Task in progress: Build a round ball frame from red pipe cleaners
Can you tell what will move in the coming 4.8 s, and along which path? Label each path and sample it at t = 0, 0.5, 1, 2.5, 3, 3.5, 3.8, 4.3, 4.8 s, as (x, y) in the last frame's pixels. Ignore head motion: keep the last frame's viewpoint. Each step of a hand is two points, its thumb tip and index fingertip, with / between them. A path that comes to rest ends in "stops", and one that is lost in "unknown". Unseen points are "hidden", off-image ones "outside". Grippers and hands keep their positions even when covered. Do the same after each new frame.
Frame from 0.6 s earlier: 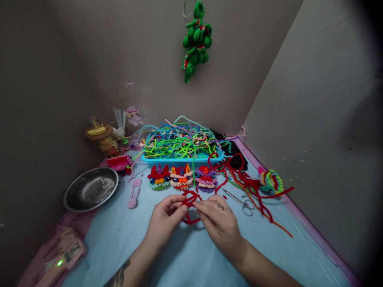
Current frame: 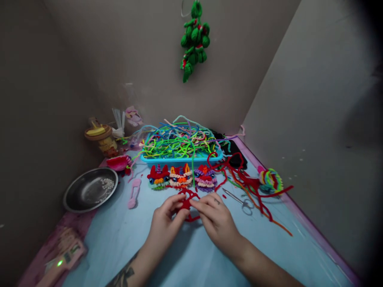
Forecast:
left hand: (187, 209)/(186, 198) (184, 203)/(182, 196) (183, 203)/(181, 197) (186, 206)/(184, 195) (187, 206)/(185, 201) (190, 212)/(190, 209) (188, 209)/(189, 205) (191, 212)/(192, 211) (191, 214)/(191, 207)
right hand: (202, 209)/(188, 202) (201, 208)/(188, 203) (200, 210)/(186, 204) (196, 207)/(193, 210) (197, 203)/(194, 204) (199, 207)/(201, 213) (197, 210)/(197, 214) (199, 209)/(198, 212) (197, 205)/(198, 215)

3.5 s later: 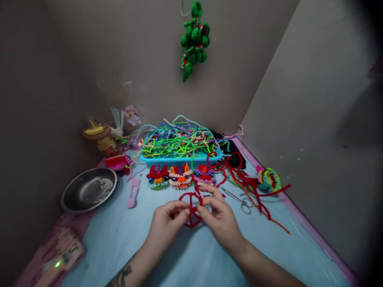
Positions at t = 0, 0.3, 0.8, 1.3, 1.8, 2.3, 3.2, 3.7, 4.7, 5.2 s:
red pipe cleaner ball frame: (191, 210) (191, 206) (193, 210) (194, 210) (195, 210) (192, 198) (189, 200) stops
left hand: (189, 211)/(190, 209) (188, 208)/(189, 204) (191, 211)/(192, 210) (191, 213)/(191, 207) (187, 210)/(186, 195) (187, 208)/(187, 198) (186, 206)/(183, 198) (186, 209)/(186, 201) (189, 205)/(181, 200) (188, 205)/(181, 199)
right hand: (199, 207)/(200, 212) (197, 209)/(196, 213) (198, 208)/(197, 211) (197, 204)/(197, 215) (198, 203)/(196, 211) (194, 206)/(192, 209) (206, 206)/(197, 204) (201, 206)/(198, 205) (191, 217)/(185, 218) (193, 226)/(187, 223)

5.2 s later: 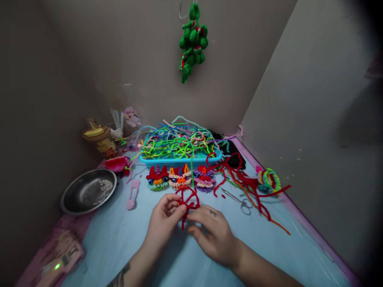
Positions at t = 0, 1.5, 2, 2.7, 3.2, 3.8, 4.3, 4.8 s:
left hand: (187, 206)/(180, 200) (185, 206)/(183, 204) (186, 206)/(182, 204) (191, 209)/(186, 208) stops
right hand: (192, 227)/(186, 224) (194, 209)/(189, 207) (195, 209)/(192, 212) (195, 210)/(192, 215) (196, 211)/(191, 215) (197, 209)/(193, 204) (192, 209)/(190, 210) (195, 209)/(192, 211)

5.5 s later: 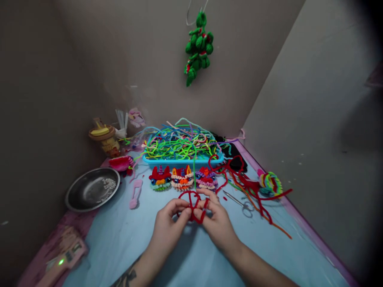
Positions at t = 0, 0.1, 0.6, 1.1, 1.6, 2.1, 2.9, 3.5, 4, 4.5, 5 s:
left hand: (190, 209)/(190, 208) (189, 206)/(186, 204) (189, 207)/(184, 206) (194, 213)/(189, 210) (189, 208)/(184, 204) (192, 211)/(187, 203) (190, 212)/(188, 200) (192, 210)/(187, 201) (195, 212)/(188, 197) (192, 209)/(187, 199) (188, 204)/(185, 203)
right hand: (197, 210)/(196, 214) (199, 209)/(195, 209) (193, 217)/(191, 219) (197, 207)/(197, 209) (194, 216)/(193, 215) (198, 209)/(197, 211) (203, 200)/(201, 210) (195, 208)/(194, 208) (196, 208)/(194, 209) (197, 207)/(198, 210) (199, 223)/(190, 223)

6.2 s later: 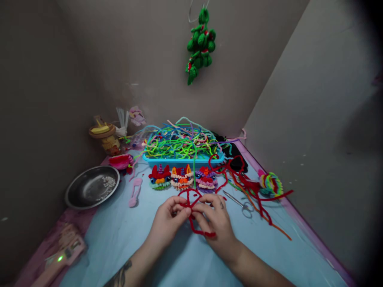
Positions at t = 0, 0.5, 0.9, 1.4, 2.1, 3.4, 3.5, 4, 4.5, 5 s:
left hand: (194, 209)/(187, 204) (187, 203)/(181, 200) (194, 211)/(187, 207) (195, 216)/(188, 205) (194, 215)/(186, 207) (194, 215)/(188, 208) (194, 215)/(187, 208) (193, 212)/(185, 204) (191, 210)/(185, 205) (190, 208)/(181, 203)
right hand: (199, 210)/(194, 210) (190, 226)/(184, 223) (199, 208)/(196, 211) (197, 204)/(199, 214) (206, 204)/(197, 203) (200, 204)/(199, 210) (199, 204)/(198, 211) (190, 223)/(191, 212) (197, 213)/(199, 208) (189, 232)/(182, 237)

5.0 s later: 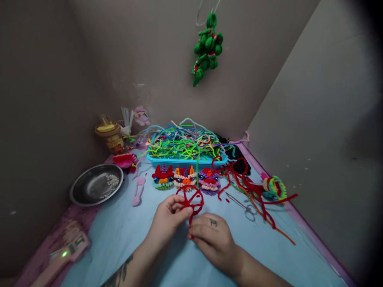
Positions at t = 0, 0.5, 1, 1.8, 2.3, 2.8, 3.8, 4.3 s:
red pipe cleaner ball frame: (190, 202) (193, 204) (194, 209) (193, 206) (193, 205) (193, 206) (189, 201) (194, 204)
left hand: (194, 208)/(185, 203) (199, 213)/(191, 207) (196, 209)/(193, 207) (195, 210)/(192, 207) (196, 211)/(192, 207) (195, 212)/(193, 205) (188, 201)/(184, 189) (193, 207)/(192, 194)
right hand: (193, 231)/(187, 236) (202, 211)/(198, 212) (203, 209)/(198, 213) (203, 212)/(199, 216) (200, 210)/(199, 212) (200, 210)/(200, 219) (197, 228)/(186, 223) (209, 207)/(205, 208)

